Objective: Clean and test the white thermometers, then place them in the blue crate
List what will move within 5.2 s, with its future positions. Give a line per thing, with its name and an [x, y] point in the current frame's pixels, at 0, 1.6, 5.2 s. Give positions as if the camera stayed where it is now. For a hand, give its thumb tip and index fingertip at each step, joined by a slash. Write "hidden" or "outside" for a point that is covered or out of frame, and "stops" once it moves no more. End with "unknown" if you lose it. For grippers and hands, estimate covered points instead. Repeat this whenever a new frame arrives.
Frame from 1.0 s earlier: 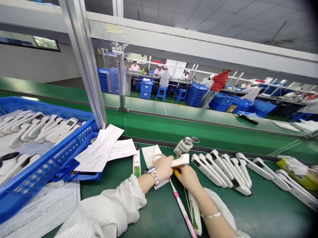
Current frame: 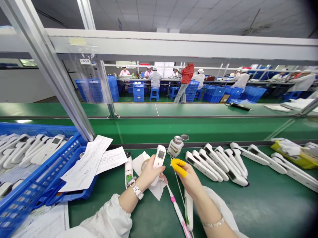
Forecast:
left hand: [164, 166]/[161, 162] [168, 177]/[165, 162] [157, 175]/[157, 165]
right hand: [173, 164]/[170, 164] [164, 168]/[169, 166] [208, 170]/[202, 164]

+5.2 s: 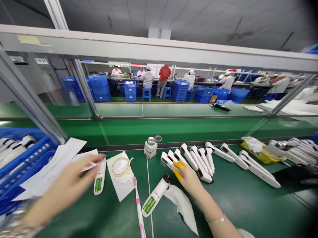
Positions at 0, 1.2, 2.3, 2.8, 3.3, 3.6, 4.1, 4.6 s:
white infrared thermometer: [156, 196] [136, 179] [138, 178] [137, 178] [136, 177] [137, 178] [137, 179] [141, 180]
white infrared thermometer: [172, 165] [146, 177] [147, 177] [148, 176] [144, 176] [144, 177] [149, 182] [153, 183]
left hand: [114, 177]/[119, 167] [131, 173]/[135, 163] [133, 173]/[138, 164] [134, 174]/[136, 164] [140, 177]/[137, 164] [141, 178]/[138, 165] [141, 177]/[140, 166] [143, 179]/[143, 166]
right hand: [177, 169]/[174, 163] [146, 184]/[145, 170] [147, 182]/[145, 173] [152, 179]/[149, 181] [146, 185]/[145, 173] [146, 186]/[147, 170] [150, 178]/[148, 174] [155, 172]/[152, 173]

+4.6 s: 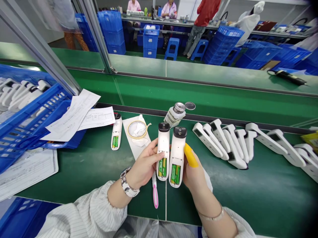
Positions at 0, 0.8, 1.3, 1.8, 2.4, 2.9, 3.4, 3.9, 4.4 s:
white infrared thermometer: [163, 151] [166, 152] [166, 155] [157, 153] [157, 153] [158, 150] [157, 150] [154, 152] [156, 154]
white infrared thermometer: [177, 157] [179, 156] [178, 157] [174, 156] [171, 155] [171, 154] [172, 153] [180, 148] [173, 151]
left hand: [167, 151]/[166, 135] [162, 147]/[165, 135] [165, 150]/[169, 139] [155, 140]/[165, 141] [153, 139]/[165, 141] [158, 144]/[161, 138] [158, 145]/[160, 138] [169, 159]/[164, 150] [171, 168]/[171, 158]
right hand: [183, 147]/[176, 146] [184, 149]/[178, 144] [183, 147]/[177, 145] [182, 144]/[171, 142] [180, 150]/[173, 144] [174, 145]/[170, 144] [174, 144]/[171, 144] [184, 144]/[179, 139] [177, 147]/[171, 143]

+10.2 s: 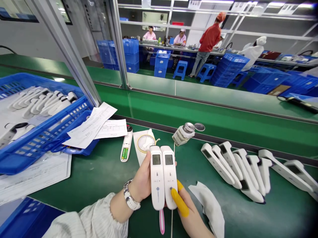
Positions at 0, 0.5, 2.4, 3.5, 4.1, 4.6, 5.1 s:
white infrared thermometer: [157, 178] [158, 179] [159, 181] [158, 181] [165, 177] [165, 178] [164, 179]
white infrared thermometer: [170, 177] [171, 179] [172, 182] [171, 180] [179, 176] [178, 177] [175, 180]
left hand: [151, 151]/[171, 155] [152, 151]/[172, 155] [155, 153]/[176, 160] [153, 153]/[173, 160] [173, 175]/[174, 164] [162, 161]/[173, 162] [156, 157]/[174, 160]
right hand: [174, 191]/[164, 180] [176, 190]/[168, 180] [179, 193]/[170, 185] [166, 197]/[163, 181] [169, 192]/[169, 178] [170, 194]/[168, 178] [196, 191]/[193, 183]

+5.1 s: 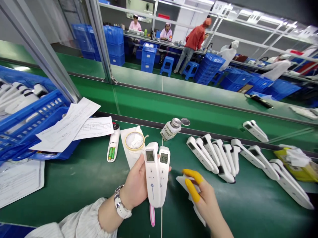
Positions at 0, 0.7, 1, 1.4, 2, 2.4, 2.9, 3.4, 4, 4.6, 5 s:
white infrared thermometer: [163, 175] [160, 187] [160, 187] [158, 184] [157, 191] [157, 192] [158, 191] [157, 193] [156, 190] [156, 187] [155, 185]
white cleaning cloth: [193, 195] [184, 134] [177, 147] [165, 170] [159, 192] [159, 192] [159, 189] [142, 171] [153, 165] [170, 170] [168, 161]
left hand: [145, 154]/[162, 155] [149, 156]/[161, 160] [149, 157]/[158, 158] [146, 154]/[156, 157] [148, 155]/[154, 156] [148, 156]/[154, 156] [148, 156]/[156, 157] [146, 155]/[155, 156] [147, 156]/[155, 155] [145, 155]/[157, 160] [143, 155]/[155, 155]
right hand: [182, 181]/[179, 174] [181, 125]/[180, 124] [181, 130]/[180, 131] [172, 161]/[163, 153] [159, 180]/[152, 175] [158, 182]/[152, 179] [163, 174]/[154, 169] [154, 182]/[146, 174] [155, 173]/[150, 168] [179, 165]/[177, 158] [156, 174]/[153, 163]

